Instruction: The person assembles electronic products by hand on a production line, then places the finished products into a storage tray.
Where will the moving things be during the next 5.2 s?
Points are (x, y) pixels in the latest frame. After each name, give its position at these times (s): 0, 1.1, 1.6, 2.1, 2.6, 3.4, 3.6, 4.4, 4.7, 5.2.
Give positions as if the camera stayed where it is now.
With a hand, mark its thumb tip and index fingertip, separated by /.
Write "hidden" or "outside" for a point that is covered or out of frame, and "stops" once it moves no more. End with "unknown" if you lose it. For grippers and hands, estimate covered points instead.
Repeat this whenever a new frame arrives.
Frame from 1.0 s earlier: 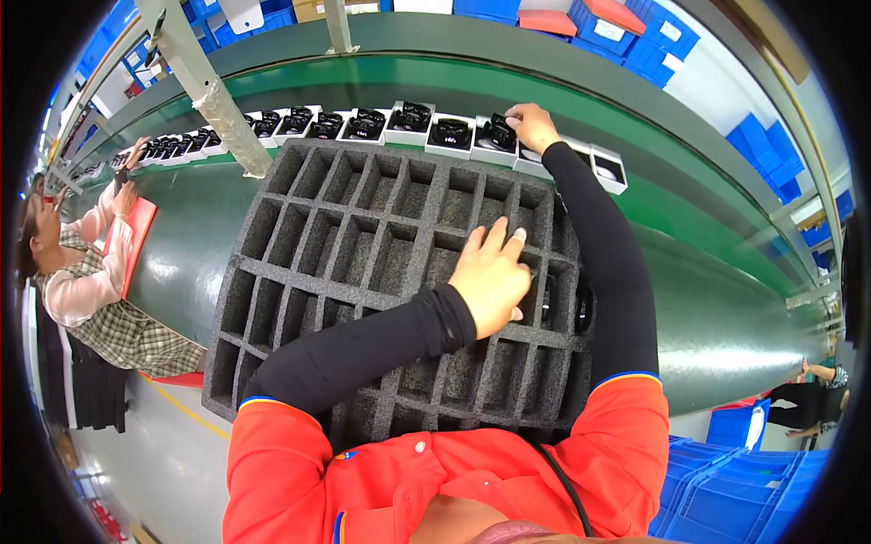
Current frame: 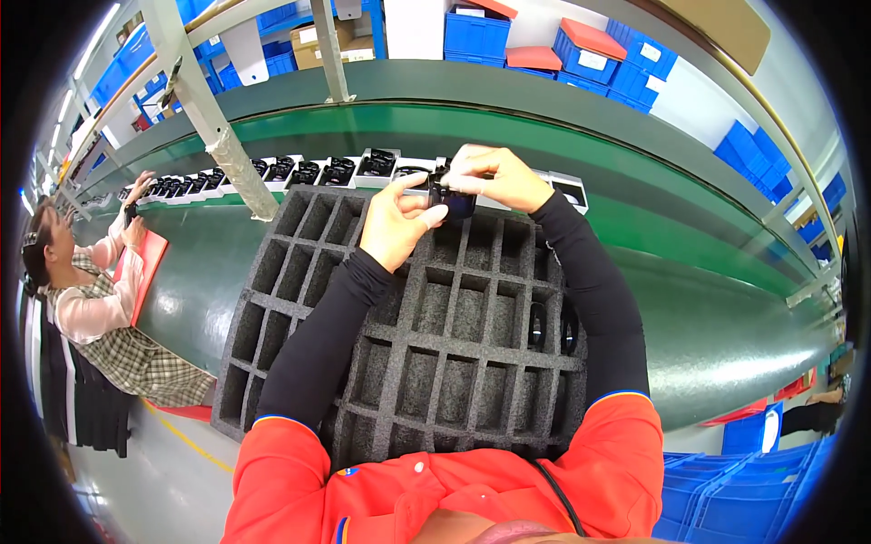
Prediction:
black smartwatch: (452, 196) (383, 167) stops
black smartwatch: (536, 329) (530, 297) (461, 185) (480, 166) (433, 176) (419, 161) stops
black smartwatch: (569, 333) (569, 333) (569, 333) (569, 333) (569, 333) (541, 243) (474, 198) (417, 164) (422, 162) (430, 155)
left hand: (441, 212)/(426, 179) (537, 290)/(539, 273) (456, 198)/(445, 172) (436, 197)/(420, 172) (431, 196)/(427, 184) (474, 201)/(482, 189) (456, 179)/(460, 158) (408, 150)/(434, 158) (431, 168)/(422, 147) (414, 162)/(389, 150)
right hand: (458, 179)/(451, 180) (482, 149)/(475, 151) (456, 162)/(462, 160) (472, 155)/(471, 154) (475, 184)/(476, 173) (544, 262)/(530, 219) (486, 188)/(469, 178) (438, 168)/(430, 144) (448, 156)/(439, 147) (440, 146)/(439, 143)

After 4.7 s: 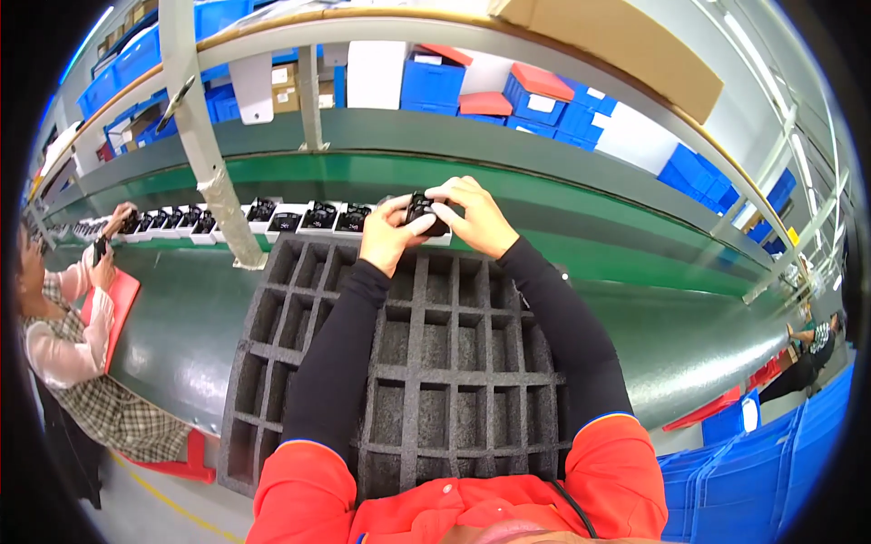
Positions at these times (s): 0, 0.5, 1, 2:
black foam compartment tray: (406, 371) (406, 371) (406, 371) (249, 295)
left hand: (428, 219)/(416, 198) (405, 212)/(378, 199) (409, 206)/(402, 204) outside
right hand: (445, 208)/(436, 198) (425, 196)/(422, 193) (488, 232)/(487, 209) (436, 162)/(429, 126)

